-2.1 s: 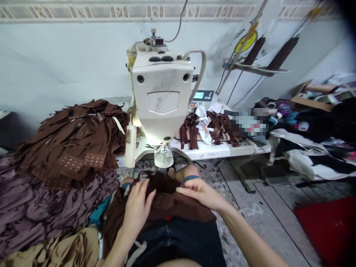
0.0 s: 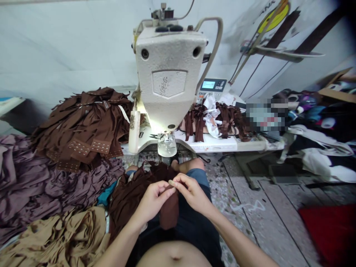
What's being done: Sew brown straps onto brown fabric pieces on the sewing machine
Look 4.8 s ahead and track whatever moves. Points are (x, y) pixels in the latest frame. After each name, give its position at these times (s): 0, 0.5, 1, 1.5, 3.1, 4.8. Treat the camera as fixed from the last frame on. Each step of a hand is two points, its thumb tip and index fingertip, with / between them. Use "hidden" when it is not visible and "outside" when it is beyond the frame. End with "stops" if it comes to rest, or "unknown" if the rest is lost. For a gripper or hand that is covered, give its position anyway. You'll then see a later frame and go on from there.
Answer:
brown fabric garment piece: (169, 206) (170, 209) (170, 187) (171, 184) (164, 168) (171, 180)
left hand: (175, 189)/(173, 194) (176, 191)/(174, 193) (165, 173)/(167, 165) (173, 169)/(173, 155) (152, 168)/(153, 171) (170, 165)/(174, 149)
right hand: (173, 181)/(174, 188) (170, 185)/(171, 190) (172, 159)/(175, 168) (170, 145)/(175, 145) (182, 159)/(187, 167) (176, 164)/(174, 174)

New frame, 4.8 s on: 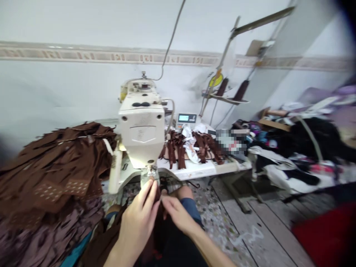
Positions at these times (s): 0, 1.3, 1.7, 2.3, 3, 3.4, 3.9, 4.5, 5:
brown fabric garment piece: (157, 219) hidden hidden (154, 206) stops
brown strap: hidden hidden (193, 177) (190, 233) (199, 220) (199, 217) (197, 219) (200, 219) (214, 146)

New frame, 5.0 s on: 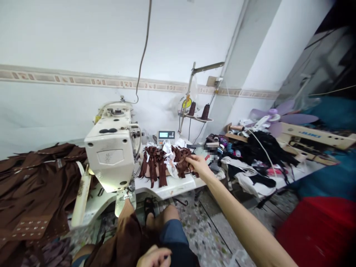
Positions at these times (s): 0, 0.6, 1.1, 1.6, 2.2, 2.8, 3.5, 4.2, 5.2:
brown fabric garment piece: (131, 230) (131, 230) (131, 230) (131, 230) (131, 230) (133, 242) (127, 258) (129, 257) (123, 262)
brown strap: hidden hidden (176, 153) outside (148, 254) (130, 255) (130, 224) (132, 236) (129, 218)
right hand: (182, 156)/(185, 164) (179, 151)/(182, 149) (174, 152)/(176, 158) outside (146, 233)/(153, 233) outside (126, 201)/(136, 202) (136, 217)/(135, 230) (124, 234)/(138, 227)

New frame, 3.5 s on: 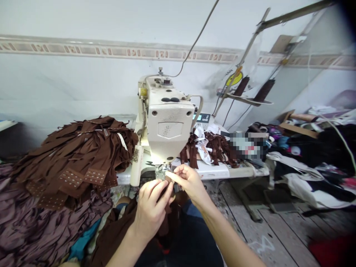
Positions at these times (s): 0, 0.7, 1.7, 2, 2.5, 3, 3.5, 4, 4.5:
brown fabric garment piece: (169, 219) (170, 219) (164, 220) (167, 228) (170, 218) (174, 218) (164, 211) (165, 208) (172, 229)
brown strap: (171, 194) (174, 204) (170, 189) (172, 204) (170, 177) (173, 166) (178, 169) (173, 190) hidden
left hand: (167, 194)/(173, 185) (166, 190)/(171, 178) (164, 191)/(163, 201) (170, 212)/(169, 194) (163, 195)/(166, 188) (170, 193)/(172, 178) (154, 209)/(158, 195) (169, 232)/(166, 239) (158, 201)/(158, 197)
right hand: (168, 174)/(174, 177) (177, 189)/(173, 199) (168, 201)/(178, 198) (179, 194)/(180, 193) (171, 166)/(171, 167) (170, 160)/(168, 158) (183, 165)/(182, 166) (160, 227)/(170, 226) (173, 199)/(178, 210)

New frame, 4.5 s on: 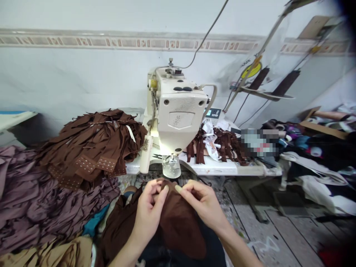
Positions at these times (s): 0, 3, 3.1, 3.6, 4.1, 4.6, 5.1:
brown fabric garment piece: (177, 215) (172, 193) (172, 193) (172, 193) (179, 208) (177, 206) (176, 211)
brown strap: hidden (198, 167) (194, 187) (197, 205) (181, 208) (177, 214) (181, 191)
left hand: (164, 189)/(164, 186) (189, 223)/(195, 208) (196, 226)/(195, 199) (191, 227)/(192, 239) (178, 187)/(177, 173) (174, 181)/(178, 173) (183, 189)/(177, 172)
right hand: (179, 188)/(183, 199) (196, 161)/(200, 167) (198, 193)/(203, 201) (200, 190)/(203, 192) (178, 229)/(183, 235) outside (182, 174)/(183, 180)

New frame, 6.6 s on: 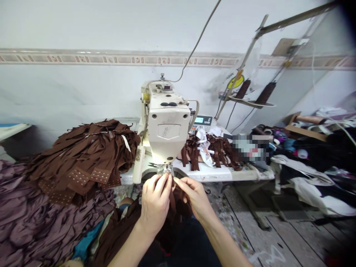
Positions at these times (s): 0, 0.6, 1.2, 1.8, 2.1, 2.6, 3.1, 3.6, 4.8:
brown fabric garment piece: (171, 215) (165, 210) (171, 222) (169, 208) (175, 213) (174, 212) (163, 205) (162, 218) (175, 215)
brown strap: (173, 197) (167, 189) (174, 199) (171, 174) (176, 163) (174, 164) (184, 176) (184, 220) hidden
left hand: (166, 187)/(173, 175) (159, 189)/(154, 181) (170, 205)/(168, 195) (163, 193)/(166, 185) (170, 197)/(174, 182) (168, 196)/(172, 181) (137, 205)/(140, 202) (145, 194)/(146, 185) (172, 201)/(179, 190)
right hand: (176, 180)/(177, 187) (177, 193)/(176, 203) (179, 187)/(181, 184) (172, 165)/(172, 166) (171, 162)/(170, 162) (170, 159)/(171, 160) (194, 174)/(193, 185) (186, 227)/(194, 238) (168, 175)/(171, 181)

